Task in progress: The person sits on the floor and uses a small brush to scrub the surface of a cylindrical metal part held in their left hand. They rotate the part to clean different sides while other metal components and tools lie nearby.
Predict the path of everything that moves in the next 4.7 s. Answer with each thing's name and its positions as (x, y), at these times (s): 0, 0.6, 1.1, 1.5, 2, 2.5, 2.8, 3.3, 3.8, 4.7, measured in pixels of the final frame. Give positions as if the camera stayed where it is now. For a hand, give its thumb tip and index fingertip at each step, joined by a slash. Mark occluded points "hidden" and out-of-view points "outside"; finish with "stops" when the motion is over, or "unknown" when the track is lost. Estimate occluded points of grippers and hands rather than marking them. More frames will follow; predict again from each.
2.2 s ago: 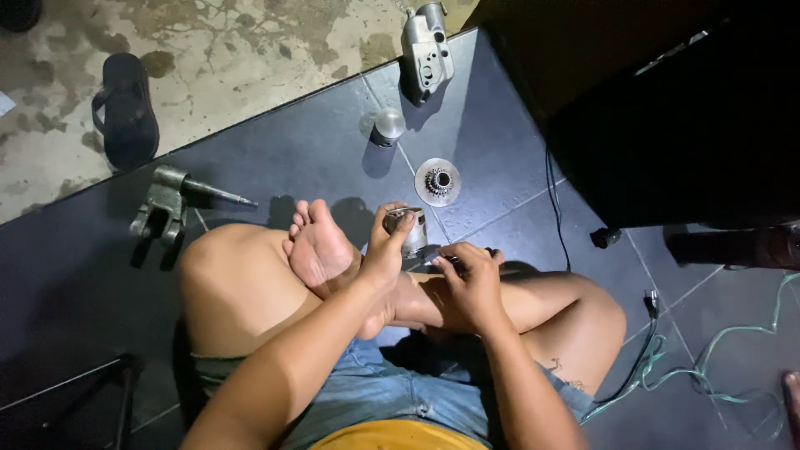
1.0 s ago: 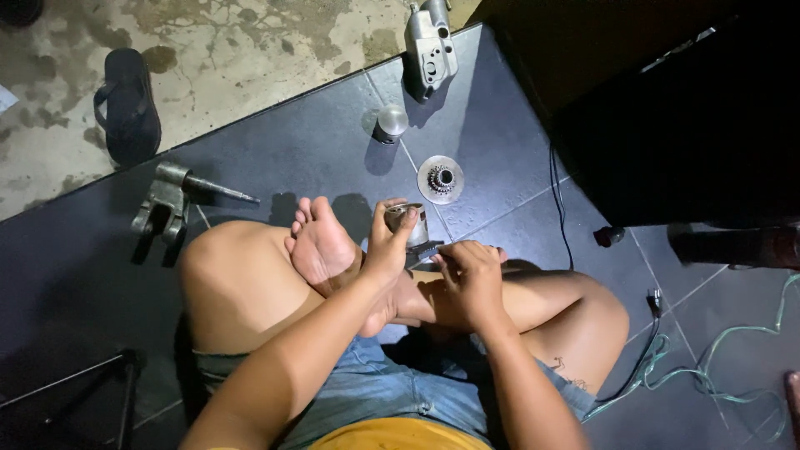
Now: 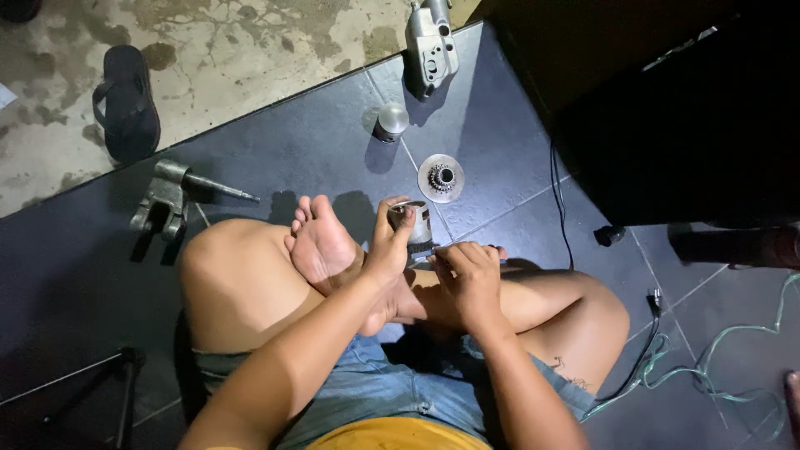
small blue-handled brush: (435, 254) (448, 254) (449, 254) (450, 254) (454, 253) (453, 256) (451, 256) (449, 256) (442, 257) (446, 251)
left hand: (411, 211)/(408, 201) (401, 211)/(412, 203) (393, 205)/(413, 209) (395, 206)/(414, 210) (393, 205)/(413, 211) (395, 207)/(414, 211) (396, 208)/(412, 211) (399, 209)/(409, 212) (408, 211)/(404, 203) (417, 218)/(399, 202)
right hand: (431, 262)/(437, 255) (440, 254)/(447, 251) (444, 254)/(449, 251) (446, 257)/(454, 252) (449, 257)/(456, 254) (447, 260)/(454, 258) (447, 259)/(452, 255) (446, 260)/(451, 258) (439, 262)/(445, 260) (444, 255)/(451, 252)

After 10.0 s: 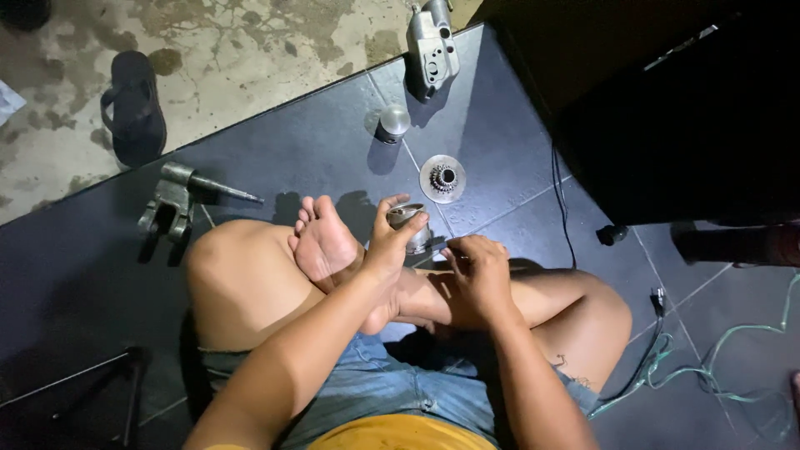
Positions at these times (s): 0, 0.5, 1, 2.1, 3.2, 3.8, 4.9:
right hand: (444, 252)/(451, 247) (441, 256)/(447, 248) (437, 266)/(440, 255) (449, 253)/(453, 246) (440, 267)/(445, 250) (435, 277)/(440, 254) (445, 254)/(451, 247)

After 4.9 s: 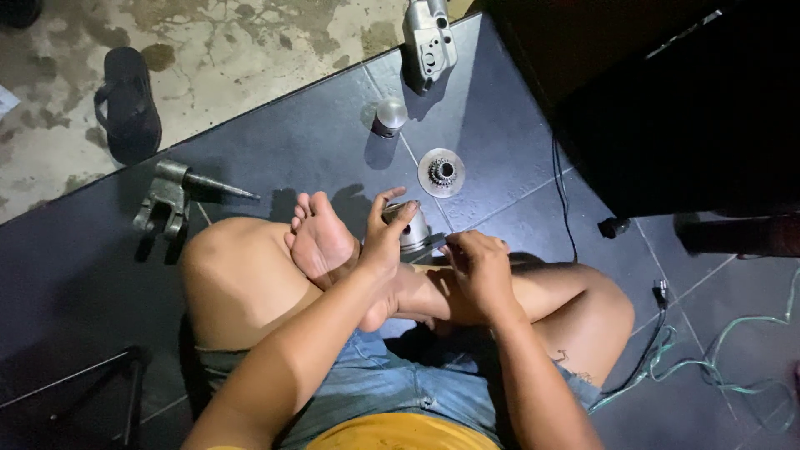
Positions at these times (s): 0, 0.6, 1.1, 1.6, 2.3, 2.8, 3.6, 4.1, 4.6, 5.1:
small blue-handled brush: (444, 241) (442, 247) (438, 249) (446, 245) (446, 240) (436, 252) (441, 249) (466, 243) (476, 252) (419, 291)
right hand: (444, 250)/(450, 244) (441, 254)/(447, 248) (436, 257)/(444, 250) (445, 252)/(450, 248) (444, 247)/(451, 241) (435, 262)/(441, 253) (440, 255)/(446, 248) (464, 246)/(463, 241) (474, 244)/(468, 233) (431, 270)/(425, 273)

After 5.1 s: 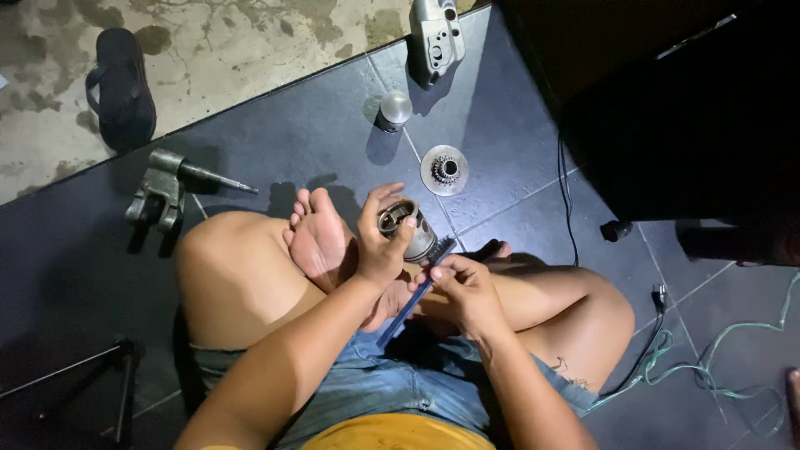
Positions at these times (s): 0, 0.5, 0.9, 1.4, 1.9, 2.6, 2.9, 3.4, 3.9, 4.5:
small blue-handled brush: (419, 291) (422, 299) (416, 310) (417, 298) (394, 304) (418, 295) (415, 302) (420, 311) (418, 321) (409, 326)
right hand: (432, 270)/(425, 273) (431, 272)/(430, 278) (425, 285)/(423, 291) (427, 271)/(427, 279) (411, 282)/(409, 287) (434, 265)/(432, 271) (430, 271)/(420, 279) (433, 273)/(421, 284) (428, 281)/(418, 294) (421, 285)/(411, 298)

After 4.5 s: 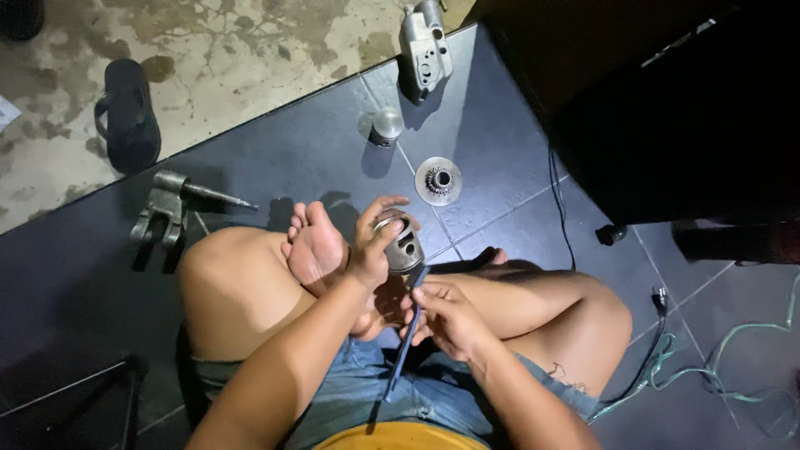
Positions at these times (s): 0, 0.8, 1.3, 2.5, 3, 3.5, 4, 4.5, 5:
small blue-handled brush: (408, 333) (462, 226) stops
left hand: (397, 225)/(406, 203) (383, 205)/(385, 191) stops
right hand: (418, 291)/(408, 304) (479, 192)/(480, 198) (434, 244)/(427, 258) (316, 212)/(306, 220) (670, 427)/(571, 303) (671, 429)/(562, 300) (536, 433)/(467, 310) (412, 286)/(400, 253) (392, 231)/(389, 207)

